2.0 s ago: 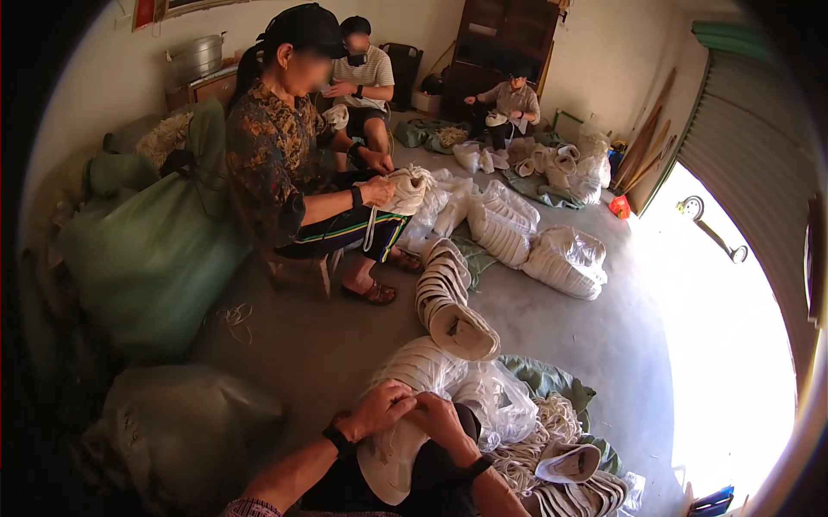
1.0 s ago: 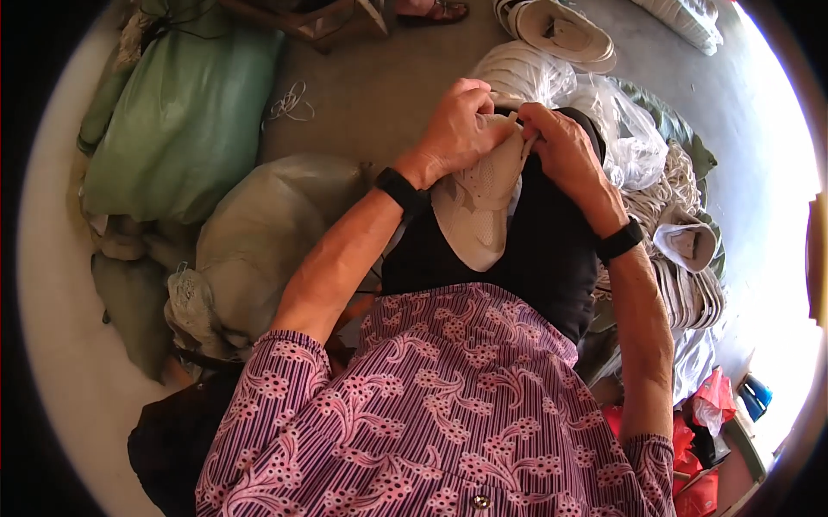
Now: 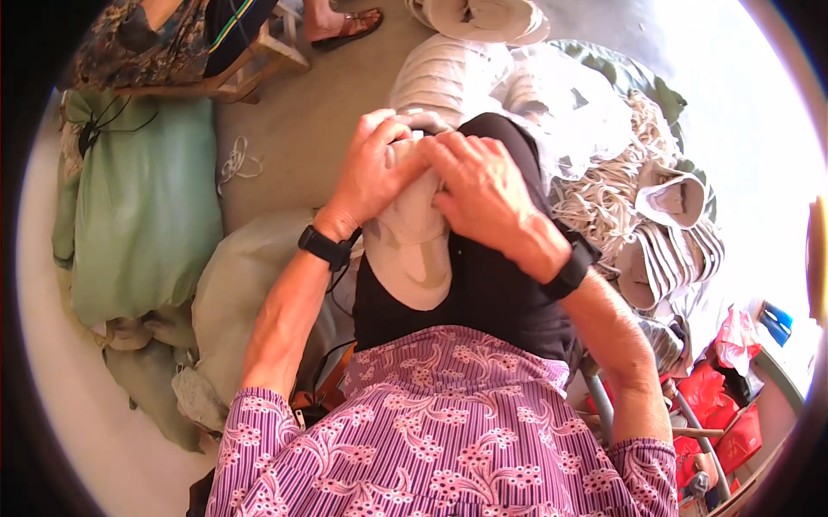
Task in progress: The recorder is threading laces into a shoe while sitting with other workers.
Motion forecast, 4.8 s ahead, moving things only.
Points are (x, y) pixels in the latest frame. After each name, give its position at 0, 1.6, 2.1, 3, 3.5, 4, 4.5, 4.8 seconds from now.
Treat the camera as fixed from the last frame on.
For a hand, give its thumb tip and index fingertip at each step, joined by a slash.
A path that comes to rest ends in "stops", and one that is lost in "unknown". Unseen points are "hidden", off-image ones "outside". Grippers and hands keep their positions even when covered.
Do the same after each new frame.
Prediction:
cream shoe upper: (410, 226) (436, 203) (410, 249) (228, 469) stops
flat white shoelace: hidden hidden hidden (496, 166) (530, 212) (471, 238) (491, 258) (561, 381)
left hand: (428, 157)/(404, 133) (419, 157)/(414, 141) (430, 149)/(417, 134) (512, 195)/(533, 220) (432, 150)/(487, 181) (202, 195)/(313, 236) (157, 226)/(165, 226) (155, 225)/(162, 230)
right hand: (450, 186)/(434, 156) (614, 209)/(611, 201) (624, 219)/(623, 211) (530, 219)/(526, 221) (586, 215)/(584, 231) (527, 232)/(528, 218) (774, 247)/(770, 247) unknown

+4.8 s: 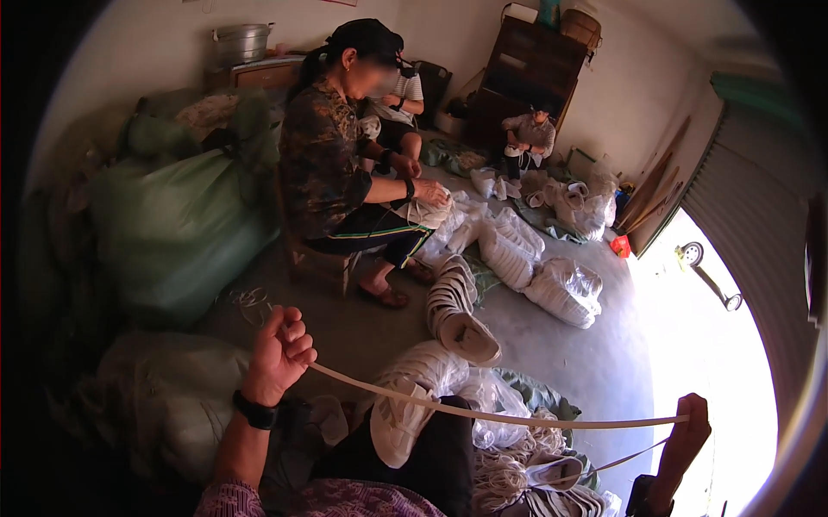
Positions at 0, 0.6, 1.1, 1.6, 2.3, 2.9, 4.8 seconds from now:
cream shoe upper: (400, 420) (400, 420) (400, 420) (400, 420) (422, 415) (423, 411) (427, 409)
flat white shoelace: (505, 419) (472, 460) (431, 453) (405, 460) (417, 463) (412, 463) (418, 466)
left hand: (279, 304)/(293, 315) (241, 309)/(267, 334) (422, 447)/(413, 458) (416, 451)/(402, 458) (398, 414)/(399, 410) (392, 420)/(389, 418) (400, 428)/(397, 427)
right hand: (687, 400)/(683, 407) (639, 449)/(647, 442) (436, 430)/(425, 418) (422, 446)/(416, 445) (420, 430)/(419, 427) (419, 430)/(418, 424) (453, 437)/(454, 431)

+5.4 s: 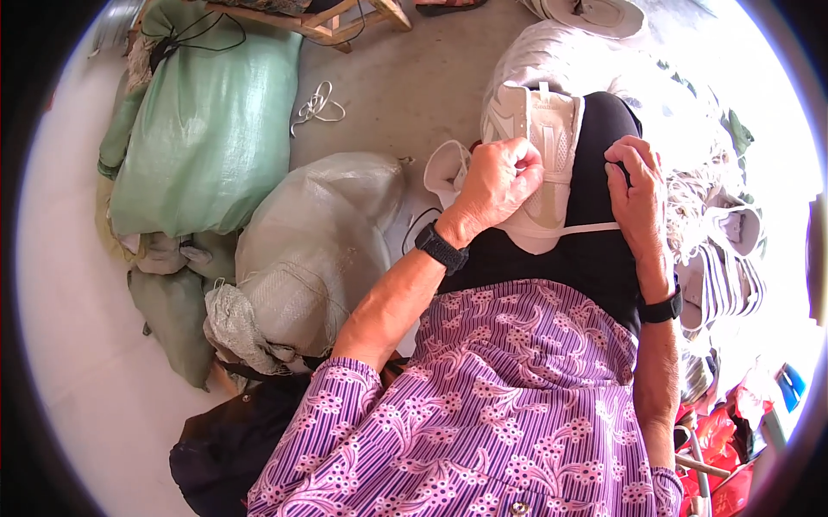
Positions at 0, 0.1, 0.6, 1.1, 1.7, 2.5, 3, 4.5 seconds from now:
left hand: (538, 168)/(531, 166) (546, 172)/(542, 169) (525, 164)/(519, 164) (542, 167)/(536, 163) (521, 160)/(514, 157) (522, 166)/(522, 162) (536, 164)/(528, 160) (524, 161)/(517, 161)

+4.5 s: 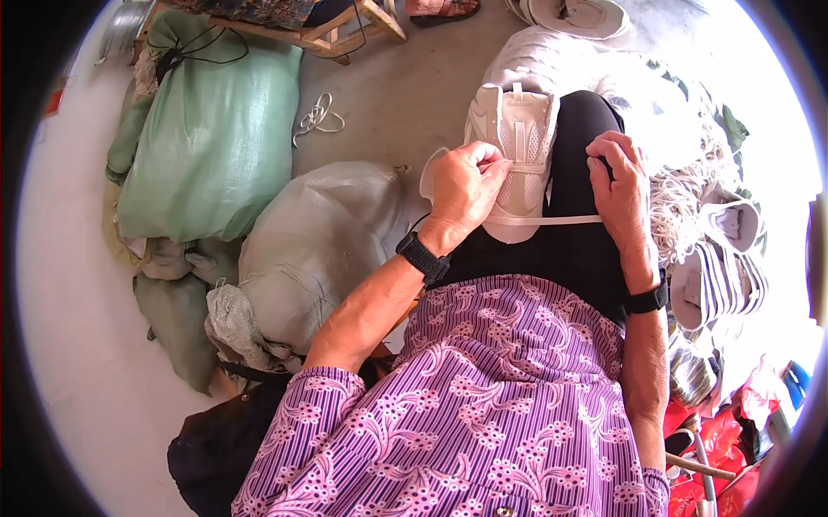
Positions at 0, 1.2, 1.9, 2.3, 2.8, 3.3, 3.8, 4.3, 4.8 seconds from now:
cream shoe upper: (517, 160) (517, 158) (518, 160) (522, 159) (525, 159) (521, 151) (509, 159) (496, 144) (511, 154)
flat white shoelace: (559, 220) (558, 220) (556, 221) (562, 222) (567, 223) (567, 219) (569, 213) (563, 193) (571, 203)
left hand: (508, 164)/(501, 164) (504, 167)/(497, 167) (503, 166)/(499, 163) (509, 173)/(510, 165) (528, 179)/(527, 168) (521, 156)/(517, 151) (517, 169)/(520, 156) (511, 152)/(515, 144) (521, 158)/(511, 151)
right hand: (598, 161)/(594, 153) (599, 161)/(596, 154) (598, 162)/(594, 153) (595, 159)/(594, 149) (593, 161)/(590, 154) (555, 159)/(555, 159) (537, 162)/(525, 157) (520, 146)/(511, 140) (540, 157)/(531, 151)

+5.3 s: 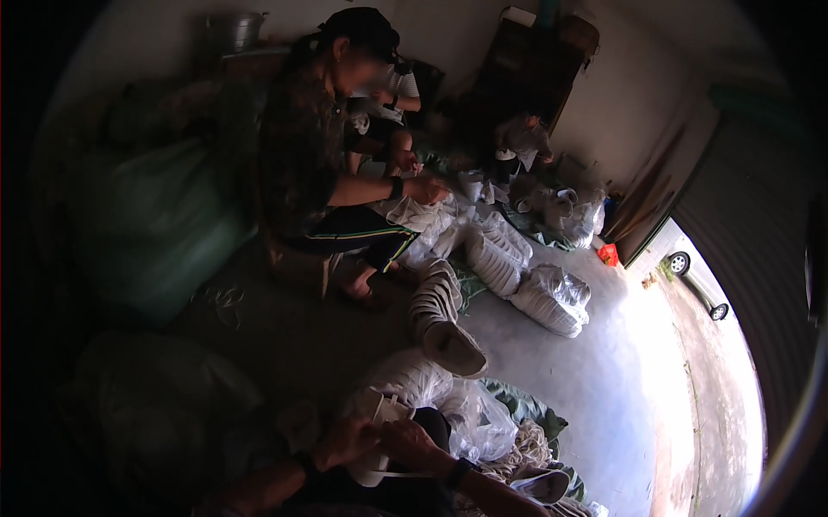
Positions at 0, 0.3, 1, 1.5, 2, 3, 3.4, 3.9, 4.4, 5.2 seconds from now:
flat white shoelace: (405, 474) (411, 476) (407, 458) (404, 445) (415, 451) (383, 454) (370, 465) (368, 461) (421, 457) (411, 455)
left hand: (378, 439)/(374, 433) (382, 440)/(379, 432) (370, 440)/(369, 434) (370, 447)/(373, 435) (404, 487)/(406, 483) (41, 218)/(51, 197) unknown
right hand: (383, 443)/(385, 437) (388, 443)/(390, 439) (397, 450)/(394, 443) (493, 453)/(494, 453) (507, 468)/(506, 469) (643, 501)/(644, 501) outside outside (435, 416)/(437, 410) (406, 423)/(405, 414)

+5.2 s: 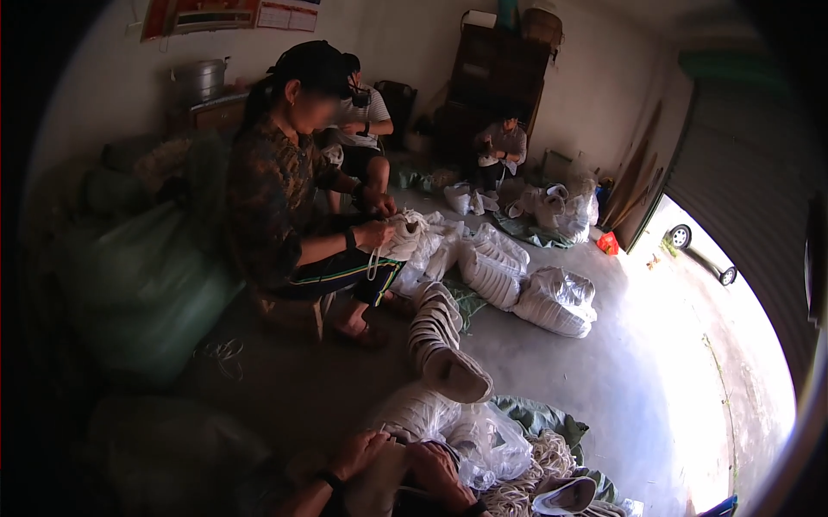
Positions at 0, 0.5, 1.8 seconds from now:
left hand: (383, 437)/(385, 437) (363, 448)/(373, 449) (403, 483)/(407, 491)
right hand: (413, 456)/(410, 448) (423, 472)/(420, 464) (418, 478)/(405, 473)

